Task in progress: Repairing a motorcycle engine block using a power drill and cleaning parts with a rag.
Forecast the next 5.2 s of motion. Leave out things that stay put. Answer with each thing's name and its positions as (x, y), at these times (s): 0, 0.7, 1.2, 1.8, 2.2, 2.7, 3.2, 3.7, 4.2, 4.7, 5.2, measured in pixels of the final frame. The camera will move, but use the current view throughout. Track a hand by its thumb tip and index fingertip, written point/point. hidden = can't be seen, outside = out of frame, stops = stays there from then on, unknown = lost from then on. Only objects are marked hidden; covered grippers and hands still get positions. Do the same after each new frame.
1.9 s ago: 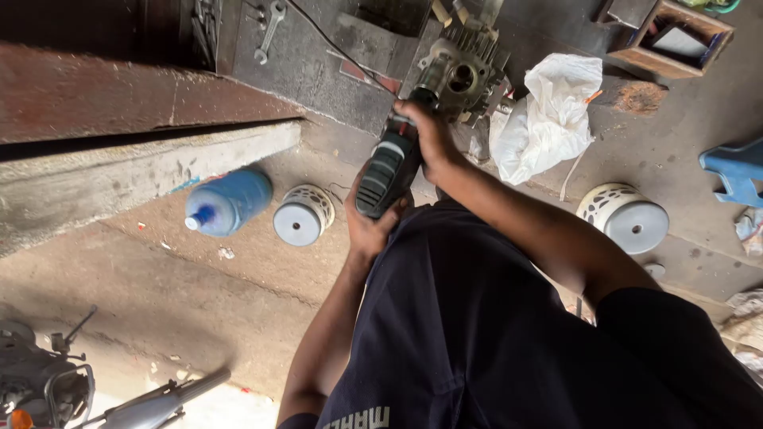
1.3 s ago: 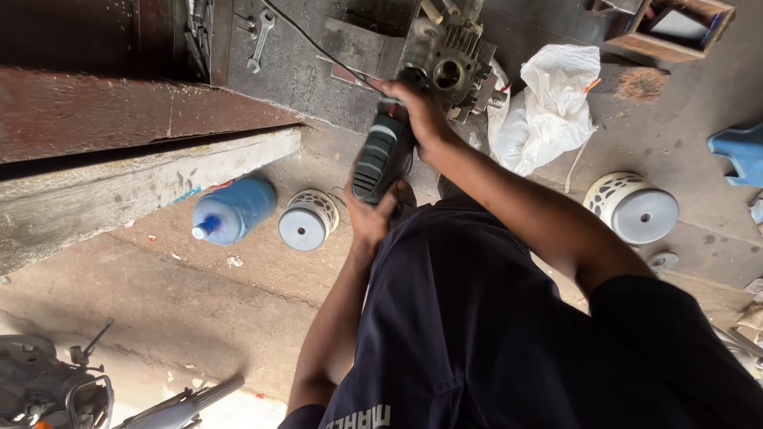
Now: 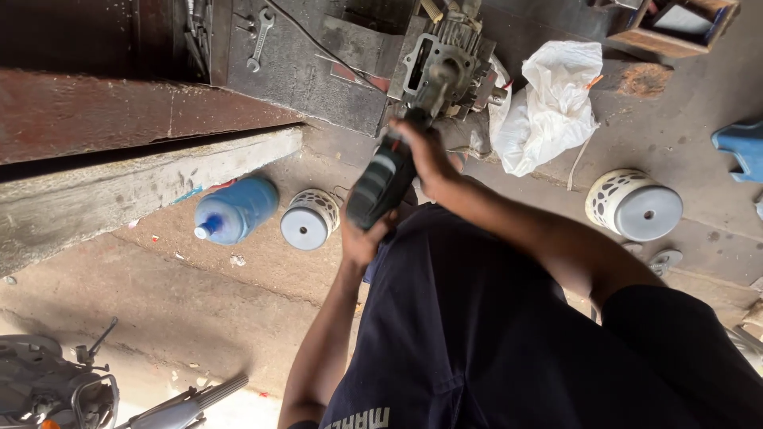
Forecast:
dark green corded power drill: (393, 161) (380, 188) (387, 187) (380, 183) (364, 194) (335, 192) (331, 196) (317, 198) (322, 200) (322, 189) (365, 166)
left hand: (392, 218)/(381, 184) (387, 242)/(377, 212) (389, 233)/(370, 189) (379, 231)/(360, 180) (353, 242)/(347, 189) (321, 239)/(316, 187) (319, 242)/(313, 192) (311, 244)/(302, 197) (314, 247)/(308, 200) (319, 236)/(307, 190) (360, 214)/(342, 163)
right hand: (398, 123)/(397, 123) (378, 154)/(376, 156) (397, 147)/(385, 149) (394, 141)/(389, 143) (383, 153)/(377, 156) (355, 153)/(354, 155) (351, 158)/(353, 158) (330, 158)/(326, 161) (334, 158)/(334, 161) (328, 143)/(328, 146) (384, 123)/(380, 123)

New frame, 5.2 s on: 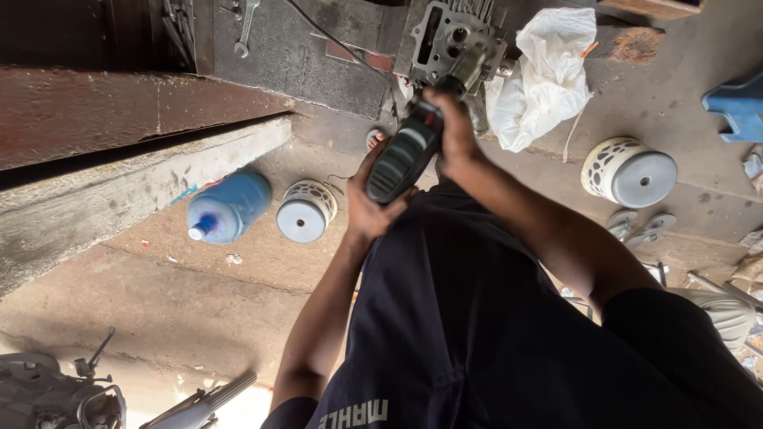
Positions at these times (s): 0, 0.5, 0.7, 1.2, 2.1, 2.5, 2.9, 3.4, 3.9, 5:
dark green corded power drill: (412, 141) (427, 159) (436, 130) (436, 140) (434, 122) (419, 130) (420, 134) (412, 141) (417, 132) (401, 164)
left hand: (413, 192)/(388, 139) (427, 208)/(399, 157) (439, 181)/(408, 129) (445, 188)/(414, 136) (449, 176)/(413, 131) (437, 183)/(400, 143) (433, 186)/(398, 141) (429, 191)/(391, 148) (430, 181)/(398, 138) (425, 210)/(384, 178)
right hand: (433, 93)/(423, 94) (440, 109)/(431, 110) (454, 75)/(444, 73) (443, 84)/(435, 87) (444, 67)/(433, 74) (423, 77)/(412, 80) (428, 80)/(417, 86) (414, 87)/(404, 89) (425, 73)/(414, 81) (395, 117)/(389, 121)

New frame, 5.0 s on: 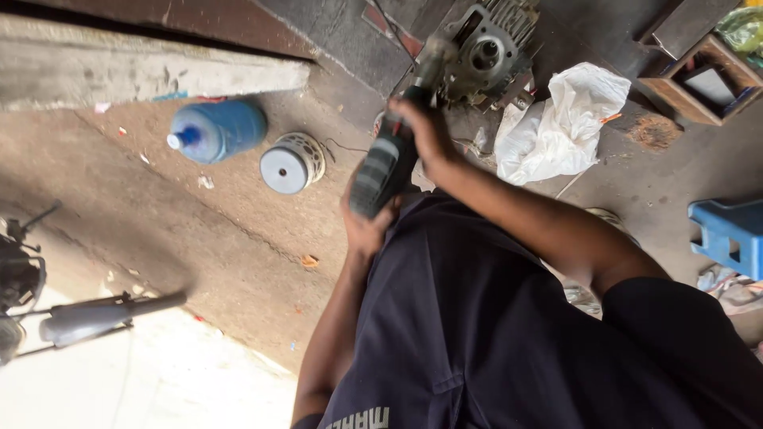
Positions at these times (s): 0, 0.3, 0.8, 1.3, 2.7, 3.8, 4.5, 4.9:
dark green corded power drill: (390, 153) (410, 119) (402, 149) (405, 148) (330, 64) (329, 18) (338, 26) (331, 11)
left hand: (395, 204)/(370, 160) (414, 173)/(388, 125) (402, 200)/(382, 149) (407, 196)/(386, 144) (301, 107)/(309, 73) (297, 57)/(308, 25) (304, 65)/(307, 51) (297, 43)/(302, 31)
right hand: (399, 104)/(394, 107) (424, 64)/(416, 71) (416, 91)/(411, 94) (422, 88)/(418, 93) (377, 31)/(367, 38) outside outside/(376, 1) outside

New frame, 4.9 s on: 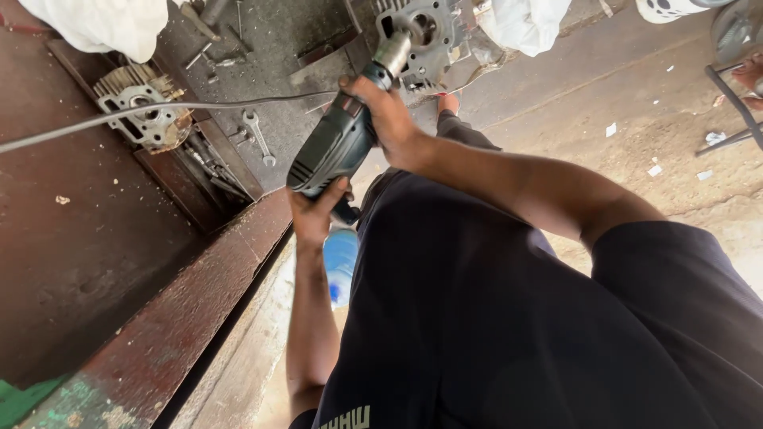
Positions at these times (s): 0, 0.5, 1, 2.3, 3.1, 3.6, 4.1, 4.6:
dark green corded power drill: (340, 137) (348, 128) (347, 136) (365, 148) (376, 129) (374, 146) (373, 171) (372, 171)
left hand: (345, 177)/(337, 167) (351, 172)/(340, 156) (354, 179)/(344, 168) (370, 203)/(347, 160) (387, 177)/(358, 137) (382, 198)/(357, 154) (379, 218)/(352, 173) (378, 217)/(355, 176)
right hand: (348, 84)/(341, 96) (360, 77)/(350, 94) (356, 84)/(353, 97) (364, 112)/(354, 127) (378, 78)/(370, 89) (377, 104)/(365, 118) (381, 130)/(371, 142) (381, 132)/(374, 142)

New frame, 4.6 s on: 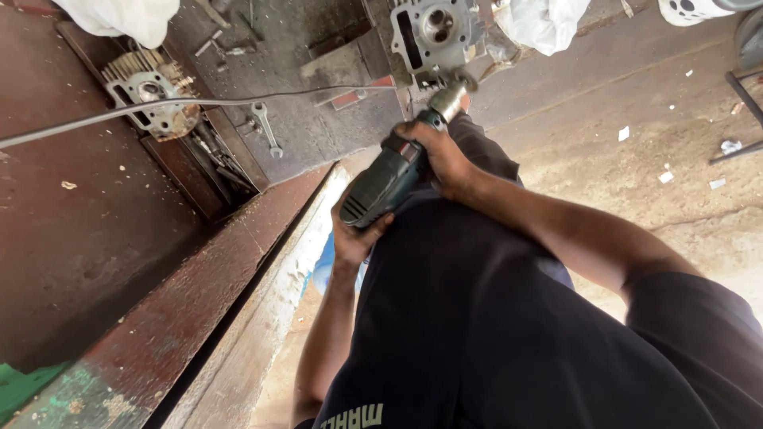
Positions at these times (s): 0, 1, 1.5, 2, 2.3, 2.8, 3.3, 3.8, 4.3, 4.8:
dark green corded power drill: (391, 170) (388, 161) (385, 149) (399, 103) (380, 119) (404, 133) (401, 131) (318, 162) (250, 220) (234, 130)
left hand: (395, 217)/(372, 174) (393, 210)/(367, 166) (392, 195)/(369, 157) (410, 152)/(376, 108) (396, 167)/(371, 136) (425, 180)/(385, 145) (427, 192)/(371, 155) (325, 234)/(272, 192) (274, 263)/(270, 242) (225, 155)/(240, 146)
right hand: (403, 132)/(394, 141) (394, 118)/(382, 129) (386, 104)/(377, 112) (406, 44)/(392, 62) (382, 63)/(374, 79) (392, 80)/(388, 91) (372, 48)/(375, 63) (260, 101)/(274, 108) (204, 208)/(222, 194) (376, 140)/(383, 130)

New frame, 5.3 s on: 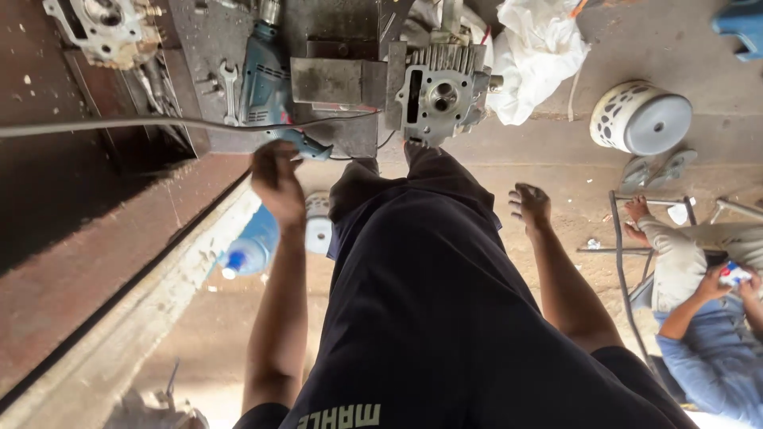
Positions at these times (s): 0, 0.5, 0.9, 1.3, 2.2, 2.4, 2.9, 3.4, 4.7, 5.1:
finned cylinder head with intake pipe: (441, 94) (453, 99) (449, 85) (491, 82) (491, 22) (480, 42) (486, 34) (470, 83) (467, 90) (476, 88)
metal vise handle rod: hidden (509, 97) (521, 120) (495, 140) (495, 140) (495, 140) (495, 140) (495, 140) hidden hidden
small metal scraper: hidden hidden hidden hidden hidden hidden hidden hidden (390, 119) (465, 96)
left hand: (279, 153)/(281, 146) (514, 122)/(461, 43) (509, 103)/(464, 33) (534, 112)/(516, 18) (347, 206)/(330, 187) (331, 200)/(315, 183) (252, 76)/(247, 78) unknown
right hand: (520, 184)/(519, 183) (510, 66)/(494, 84) (532, 141)/(514, 153) (585, 91)/(590, 31) (452, 114)/(488, 44) (442, 114)/(471, 87) (438, 104)/(461, 48) (459, 111)/(467, 79) (480, 105)/(483, 77) (483, 118)/(496, 84)

